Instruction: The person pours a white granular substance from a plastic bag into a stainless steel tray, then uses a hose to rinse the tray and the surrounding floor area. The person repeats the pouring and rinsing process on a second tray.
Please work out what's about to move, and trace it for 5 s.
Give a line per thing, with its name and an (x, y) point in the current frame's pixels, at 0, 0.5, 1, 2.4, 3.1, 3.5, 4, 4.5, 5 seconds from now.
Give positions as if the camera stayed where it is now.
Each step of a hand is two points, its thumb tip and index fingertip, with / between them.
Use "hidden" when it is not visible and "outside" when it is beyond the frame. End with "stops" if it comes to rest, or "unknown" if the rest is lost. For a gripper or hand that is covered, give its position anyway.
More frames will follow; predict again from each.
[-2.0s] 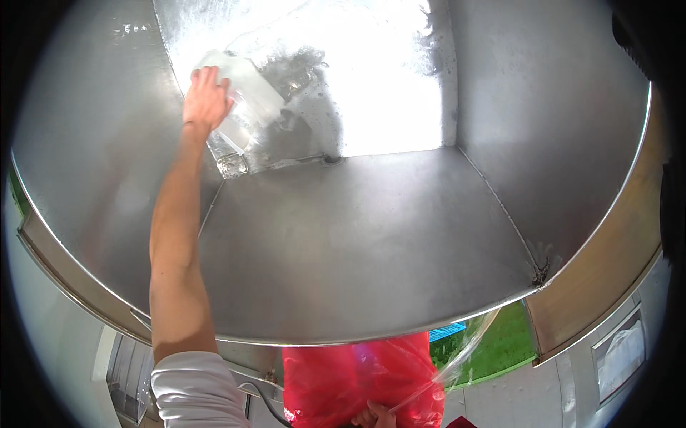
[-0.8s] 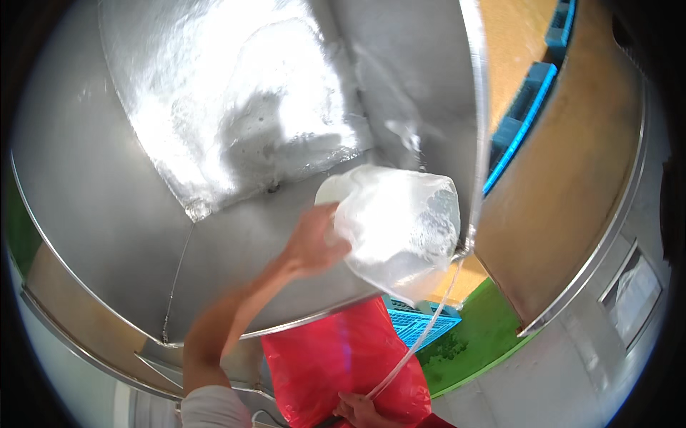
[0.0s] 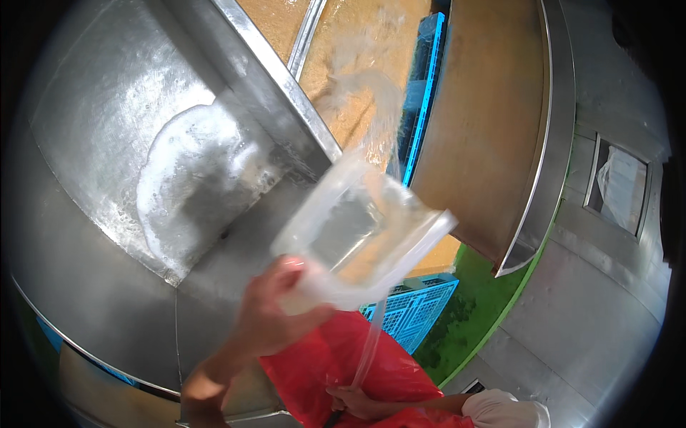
cut-open translucent plastic jug: (356, 233) (167, 244) (263, 181) (146, 255) (281, 186) (345, 225) (375, 250) (139, 234) (249, 185)
black rubber hose: (332, 418) (295, 422) hidden (335, 425) (332, 414) (329, 417) (334, 416) (327, 421) (357, 393)
left hand: (325, 305)/(311, 273) (167, 257)/(166, 253) (255, 200)/(253, 198) (144, 271)/(139, 261) (264, 207)/(263, 195) (348, 285)/(339, 259) (386, 293)/(364, 280) (142, 245)/(138, 238) (247, 194)/(244, 190)
right hand: (329, 388)/(336, 400) (334, 388)/(339, 401) (342, 389)/(349, 396) (349, 388)/(358, 398) (358, 368)/(348, 386) (371, 366)/(354, 384) (374, 365)/(348, 383) (377, 366)/(346, 383) (369, 361)/(340, 379)

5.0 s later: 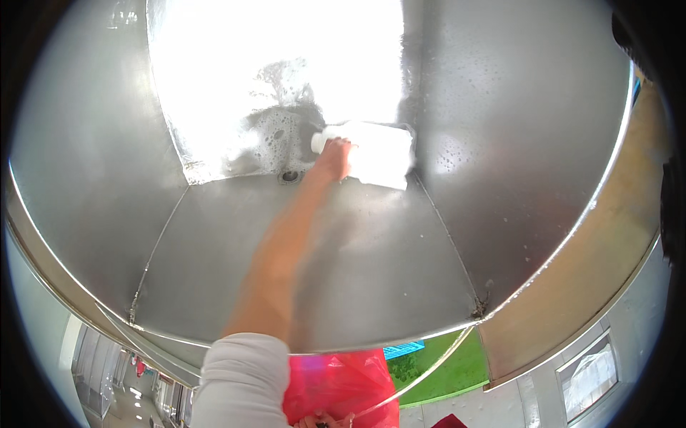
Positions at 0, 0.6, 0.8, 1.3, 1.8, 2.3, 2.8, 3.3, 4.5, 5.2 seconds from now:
cut-open translucent plastic jug: (371, 153) (559, 336) (537, 394) (195, 159) (373, 153) (464, 258) (556, 398) (223, 181) (544, 358) (281, 210)
black rubber hose: (323, 425) outside outside outside outside outside (309, 427) outside outside (274, 427)
left hand: (361, 161)/(360, 153) (523, 407)/(530, 370) outside/(519, 408) (189, 181)/(191, 168) (360, 164)/(363, 155) (405, 274)/(420, 252) (560, 427)/(548, 398) (203, 206)/(205, 194) outside/(505, 394) (234, 249)/(231, 234)

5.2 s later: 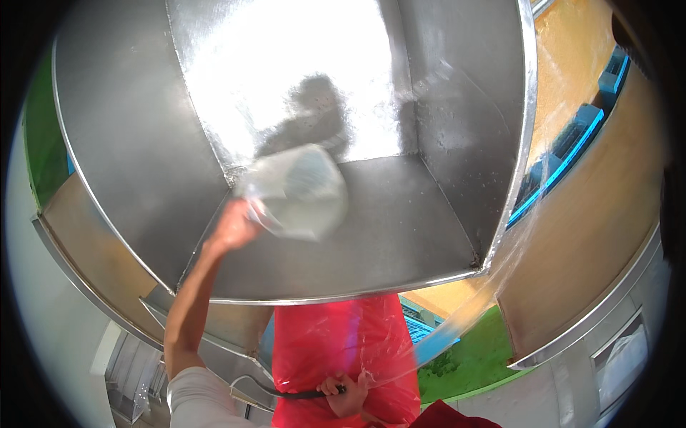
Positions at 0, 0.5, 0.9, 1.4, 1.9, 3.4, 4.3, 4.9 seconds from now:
cut-open translucent plastic jug: (294, 193) (360, 145) (405, 184) (528, 282) (350, 220) (549, 280) (293, 176) (293, 176)
black rubber hose: (298, 395) (315, 391) (298, 394) (305, 395) (294, 395) (304, 402) (273, 415) outside
left hand: (259, 227)/(257, 215) (350, 158)/(351, 149) (371, 192)/(375, 184) (529, 345)/(533, 308) (307, 250)/(313, 235) (609, 347)/(605, 335) (273, 396)/(278, 383) outside
right hand: (368, 375)/(339, 376) (365, 372)/(337, 370) (360, 371)/(333, 369) (357, 373)/(338, 381) (364, 374)/(331, 376) (376, 368)/(341, 369) (318, 391)/(303, 386) outside

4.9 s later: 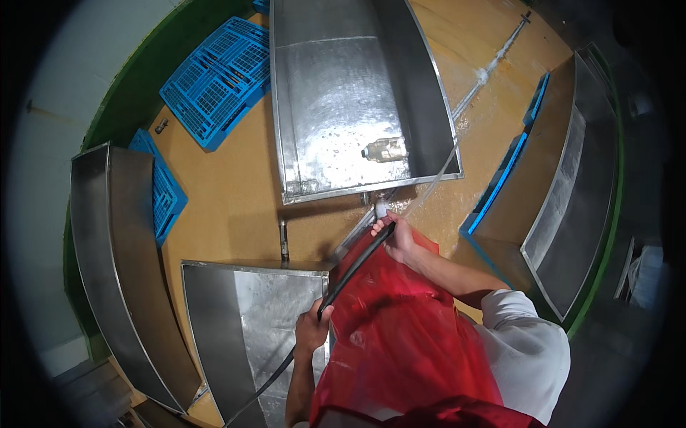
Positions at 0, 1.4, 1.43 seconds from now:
black rubber hose: (345, 278) (305, 234) (306, 230)
left hand: (331, 307)/(324, 303) (272, 263)/(272, 253) (274, 258)/(274, 249)
right hand: (391, 208)/(385, 221) (407, 179)/(405, 184) (408, 174)/(406, 178)

